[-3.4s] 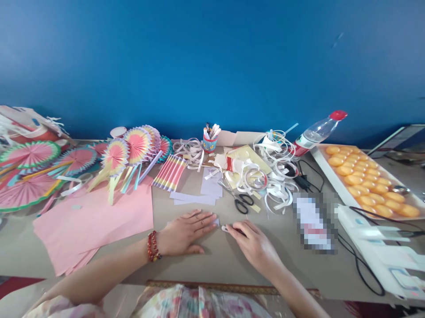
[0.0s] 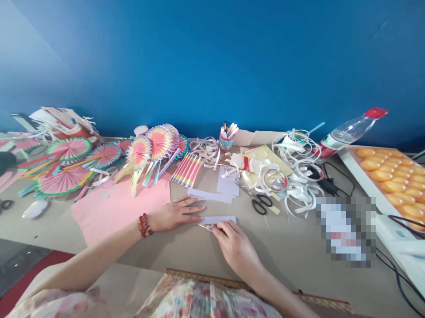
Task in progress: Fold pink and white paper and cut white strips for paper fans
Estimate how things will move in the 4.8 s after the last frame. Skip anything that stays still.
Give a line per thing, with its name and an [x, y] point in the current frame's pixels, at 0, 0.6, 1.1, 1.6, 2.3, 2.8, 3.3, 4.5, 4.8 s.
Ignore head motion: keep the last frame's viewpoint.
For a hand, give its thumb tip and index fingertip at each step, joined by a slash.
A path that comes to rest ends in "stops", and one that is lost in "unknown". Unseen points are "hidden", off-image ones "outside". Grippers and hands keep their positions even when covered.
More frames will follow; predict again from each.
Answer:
small white utility knife: [209, 228] [201, 228] [200, 227] [197, 226] [200, 242] [248, 225] [254, 222] [260, 221] [255, 224]
folded lavender paper strip: [214, 220] [214, 220] [214, 220] [214, 220] [214, 220] [214, 220] [214, 220] [234, 222] [236, 224]
left hand: [188, 218]/[203, 219] [187, 218]/[203, 220] [185, 218]/[203, 220] [186, 218]/[203, 220] [188, 219]/[203, 219] [200, 220]/[200, 223] [203, 193]/[205, 191] [223, 226]/[234, 215] [214, 222]/[229, 218]
right hand: [219, 235]/[211, 229] [211, 235]/[203, 229] [207, 233]/[201, 230] [205, 232]/[200, 229] [209, 246]/[202, 243] [261, 235]/[250, 224] [265, 233]/[256, 221] [270, 232]/[263, 220] [268, 235]/[258, 225]

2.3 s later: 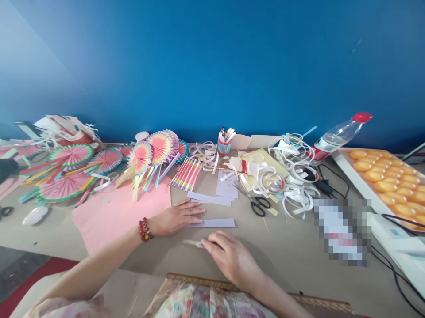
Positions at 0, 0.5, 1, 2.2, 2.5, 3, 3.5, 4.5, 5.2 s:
small white utility knife: [201, 245] [247, 227] [253, 224] [258, 223] [254, 226] [252, 232] [251, 234] [242, 234] [237, 233]
folded lavender paper strip: [211, 223] [211, 223] [211, 223] [233, 224] [235, 225] stops
left hand: [188, 222]/[203, 222] [200, 223]/[200, 226] [202, 196]/[204, 194] [223, 228]/[233, 217] [214, 225]/[229, 221] [212, 227]/[230, 224] [231, 257]/[239, 225] [231, 259]/[238, 225] unknown
right hand: [210, 248]/[202, 246] [260, 237]/[249, 225] [264, 234]/[255, 223] [269, 234]/[261, 222] [267, 236]/[257, 226] [267, 239]/[254, 233] [267, 241]/[252, 233] [255, 242]/[242, 234] [250, 240]/[238, 233]

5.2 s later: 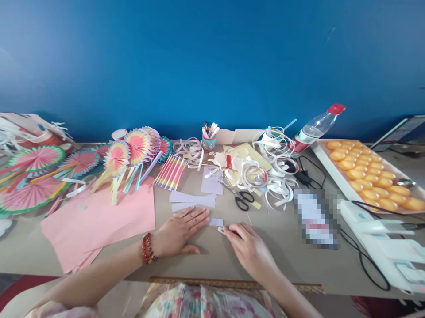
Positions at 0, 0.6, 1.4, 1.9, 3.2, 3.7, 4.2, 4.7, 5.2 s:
small white utility knife: [221, 230] [211, 228] [200, 228] [202, 227] [193, 228] [188, 227] [184, 248] [228, 225] [232, 221]
cut lavender paper strip: hidden hidden hidden hidden hidden hidden hidden [199, 219] [196, 207]
right hand: [233, 236]/[222, 229] [222, 235]/[212, 229] [210, 234]/[202, 230] [212, 231]/[204, 230] [202, 232]/[193, 229] [198, 232]/[190, 227] [195, 249]/[188, 249] [241, 233]/[231, 223] [243, 231]/[234, 221]

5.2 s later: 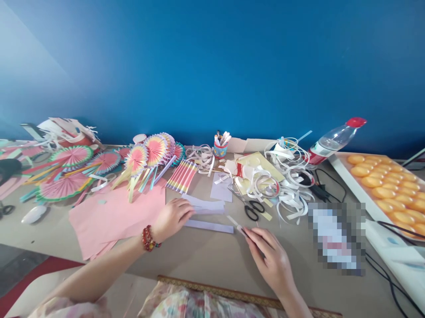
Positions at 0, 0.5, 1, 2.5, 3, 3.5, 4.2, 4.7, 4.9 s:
small white utility knife: [240, 229] [239, 228] [244, 228] [238, 236] [237, 236] [234, 236] [228, 236] stops
folded lavender paper strip: [208, 226] [208, 226] [195, 244] [226, 227] [222, 227] stops
cut lavender paper strip: [205, 211] [206, 206] [185, 217] stops
left hand: [193, 210]/[193, 213] [205, 233]/[203, 223] [203, 224]/[213, 232] [214, 242]/[224, 226] [215, 266]/[226, 228] unknown
right hand: [251, 240]/[243, 228] [249, 242]/[241, 229] [253, 240]/[246, 229] [252, 243]/[241, 237] [250, 243]/[239, 237] [248, 243]/[237, 237] [238, 244]/[228, 238] stops

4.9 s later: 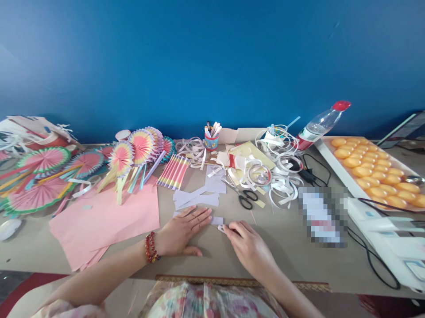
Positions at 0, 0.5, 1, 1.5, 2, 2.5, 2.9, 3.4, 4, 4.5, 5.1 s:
small white utility knife: [221, 228] [217, 228] [213, 227] [211, 227] [207, 225] [223, 224] [221, 224] [215, 224] [214, 225] [209, 225] [208, 224]
right hand: [232, 234]/[222, 228] [228, 234]/[218, 229] [226, 233]/[215, 229] [221, 233]/[212, 228] [218, 232]/[209, 227] [235, 229]/[226, 225] [232, 231]/[222, 225] [226, 230]/[216, 227] [224, 230]/[215, 225] [219, 230]/[211, 227] [220, 230]/[211, 226]

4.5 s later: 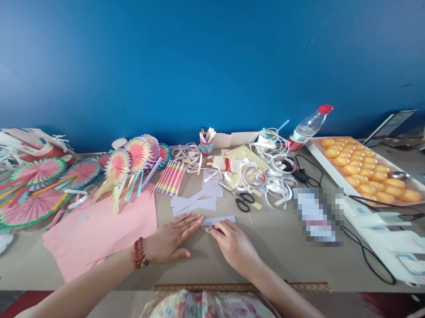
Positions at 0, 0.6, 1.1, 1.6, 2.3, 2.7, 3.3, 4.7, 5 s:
small white utility knife: [208, 230] [207, 229] [204, 229] [201, 230] [200, 230] [199, 230] [199, 232] [252, 206] [252, 206]
cut lavender paper strip: hidden hidden hidden hidden hidden hidden hidden [211, 214] [204, 192]
left hand: [192, 257]/[203, 221] [183, 252]/[198, 222] [183, 252]/[197, 222] [183, 230]/[198, 218] [185, 221]/[200, 223] [185, 222]/[200, 223] [185, 222]/[201, 223] [196, 211]/[194, 216] [190, 191]/[191, 189]
right hand: [218, 235]/[210, 232] [219, 235]/[210, 231] [216, 235]/[207, 232] [213, 235]/[204, 231] [210, 235]/[202, 232] [209, 235]/[201, 232] [205, 241]/[200, 239] [224, 227]/[222, 218] [226, 223]/[225, 221]

